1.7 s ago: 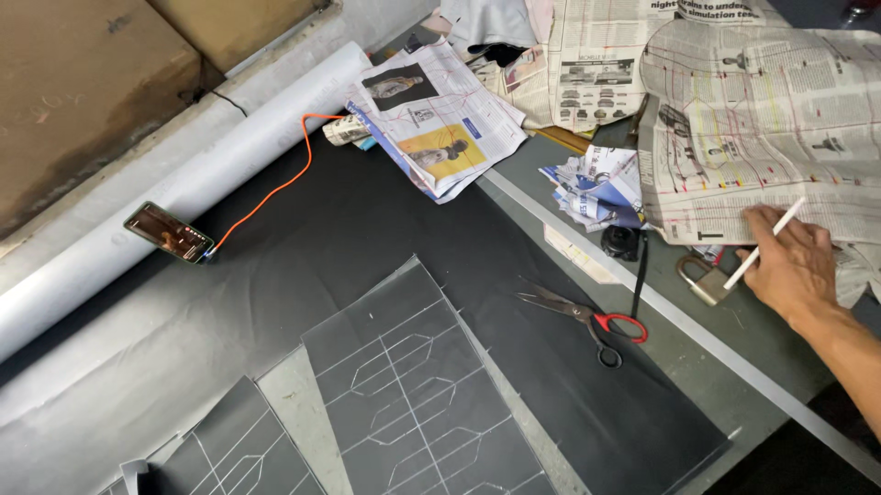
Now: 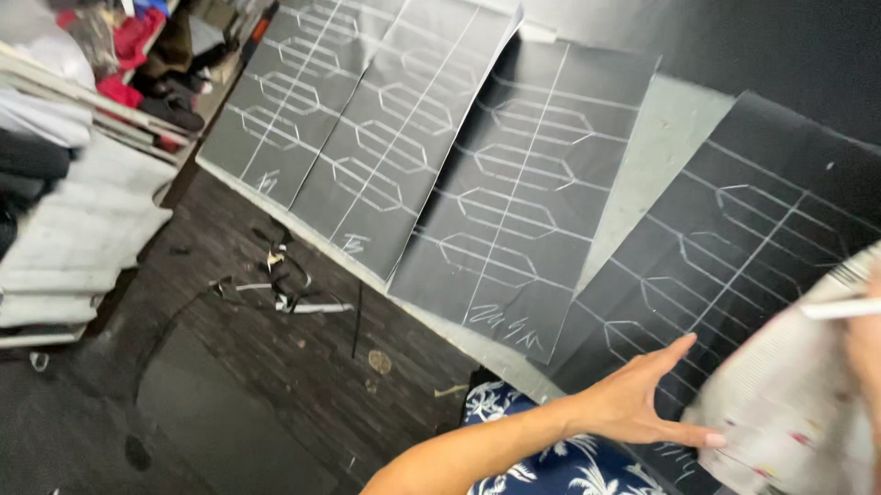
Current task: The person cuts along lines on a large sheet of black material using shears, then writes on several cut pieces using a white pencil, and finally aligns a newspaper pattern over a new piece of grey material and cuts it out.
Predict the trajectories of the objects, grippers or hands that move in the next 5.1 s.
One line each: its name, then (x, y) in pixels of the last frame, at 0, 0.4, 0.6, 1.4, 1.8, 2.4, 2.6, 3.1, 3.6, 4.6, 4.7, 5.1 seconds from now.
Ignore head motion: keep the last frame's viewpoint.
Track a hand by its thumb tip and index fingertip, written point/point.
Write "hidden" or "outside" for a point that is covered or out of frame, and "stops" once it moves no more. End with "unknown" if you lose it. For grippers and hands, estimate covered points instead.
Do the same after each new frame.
white pencil: hidden (568, 201) (571, 249) (755, 411) (770, 445) (768, 440) (772, 441) (730, 386) (776, 401) (767, 426) stops
newspaper pattern: hidden (659, 165) (579, 175) (707, 249) (737, 277) (734, 282) (741, 285) (610, 243) (608, 219) (607, 245) (604, 246) (600, 248)
black cut panel with white markings: (730, 268) (730, 268) (730, 268) (730, 268) (730, 268) (730, 268) (679, 452) (864, 271) (778, 304) stops
left hand: (704, 439)/(678, 337) (520, 272)/(515, 267) (456, 246)/(453, 236) (506, 242)/(506, 225) (529, 340)/(535, 352) (581, 347)/(578, 355) (630, 362)/(607, 340) (503, 221)/(507, 190) (648, 279)/(661, 216) (717, 302)/(734, 246) (723, 291)/(733, 240) (737, 266)/(744, 193)

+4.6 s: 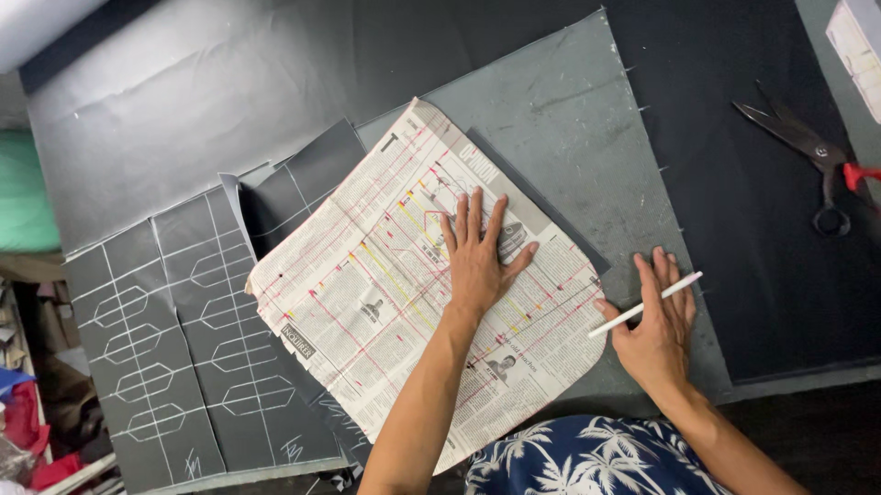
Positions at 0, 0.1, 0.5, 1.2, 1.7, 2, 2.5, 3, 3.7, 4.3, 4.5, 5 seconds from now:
left hand: (535, 246)/(503, 199) (531, 233)/(500, 193) (525, 203)/(475, 153) (527, 207)/(478, 157) (527, 208)/(478, 155) (526, 207)/(477, 156) (528, 205)/(479, 155) (529, 206)/(480, 155) (529, 208)/(480, 157) (529, 207)/(480, 156) (529, 208)/(479, 156) (529, 204)/(488, 161)

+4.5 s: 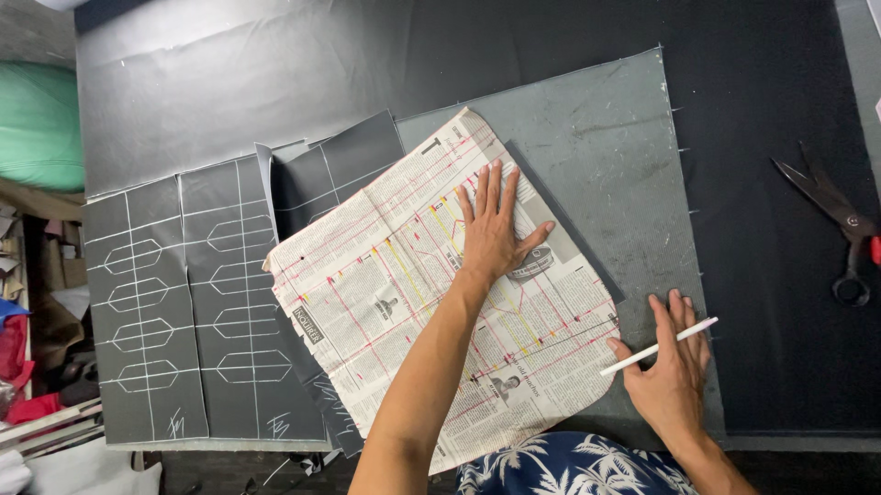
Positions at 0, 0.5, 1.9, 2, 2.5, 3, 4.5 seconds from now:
white pencil: (659, 346) (658, 345) (719, 268) stops
red-handled shears: (848, 219) (848, 219) (848, 219) (848, 219) (846, 277) (649, 391) (651, 380)
left hand: (554, 230)/(514, 172) (555, 227)/(523, 178) (598, 318)/(541, 216) stops

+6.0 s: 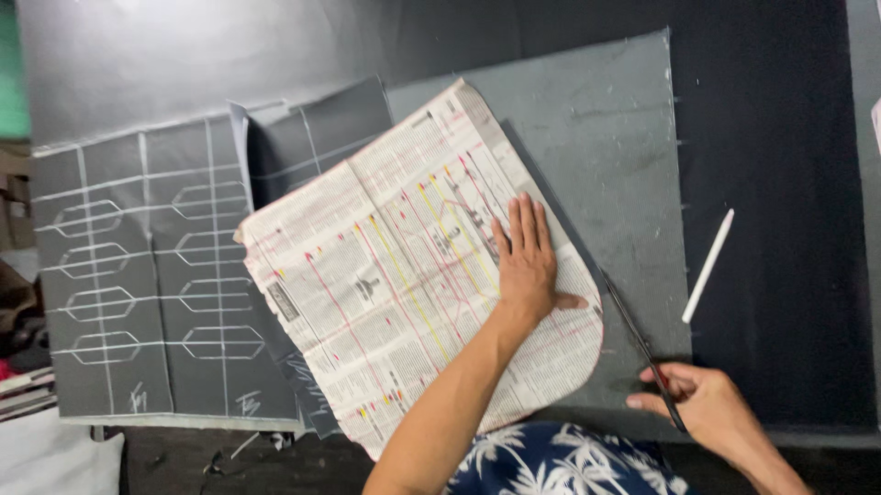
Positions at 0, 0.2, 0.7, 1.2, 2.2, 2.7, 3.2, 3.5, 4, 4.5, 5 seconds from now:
white pencil: (709, 265) (709, 265) (709, 265) (700, 269) (596, 363) (602, 352) (635, 346) (601, 281) (463, 311) stops
newspaper pattern: (423, 267) (423, 267) (332, 269) (326, 265) (326, 265) (326, 265) (327, 275) (349, 268) (357, 269) (351, 285) (316, 271)
red-handled shears: (650, 357) (654, 337) (813, 274) (815, 295) (815, 295) (815, 295) hidden hidden hidden hidden hidden
left hand: (582, 315)/(533, 207) (579, 309)/(531, 203) (467, 302)/(445, 201) (557, 316)/(547, 246) (550, 339)/(563, 276) (552, 337)/(565, 275) (444, 299)/(424, 259) (342, 288)/(318, 230) (343, 298)/(318, 236) (334, 295)/(321, 263) (290, 269)/(288, 258)
right hand: (633, 400)/(649, 391) (637, 376)/(652, 359) (773, 316)/(816, 301) (687, 249)/(694, 217) (573, 341)/(565, 327) (591, 325)/(589, 313) (648, 287)/(644, 270) (642, 261)/(627, 209) (518, 244)/(516, 206) (416, 260)/(406, 228) (395, 217)/(394, 194)

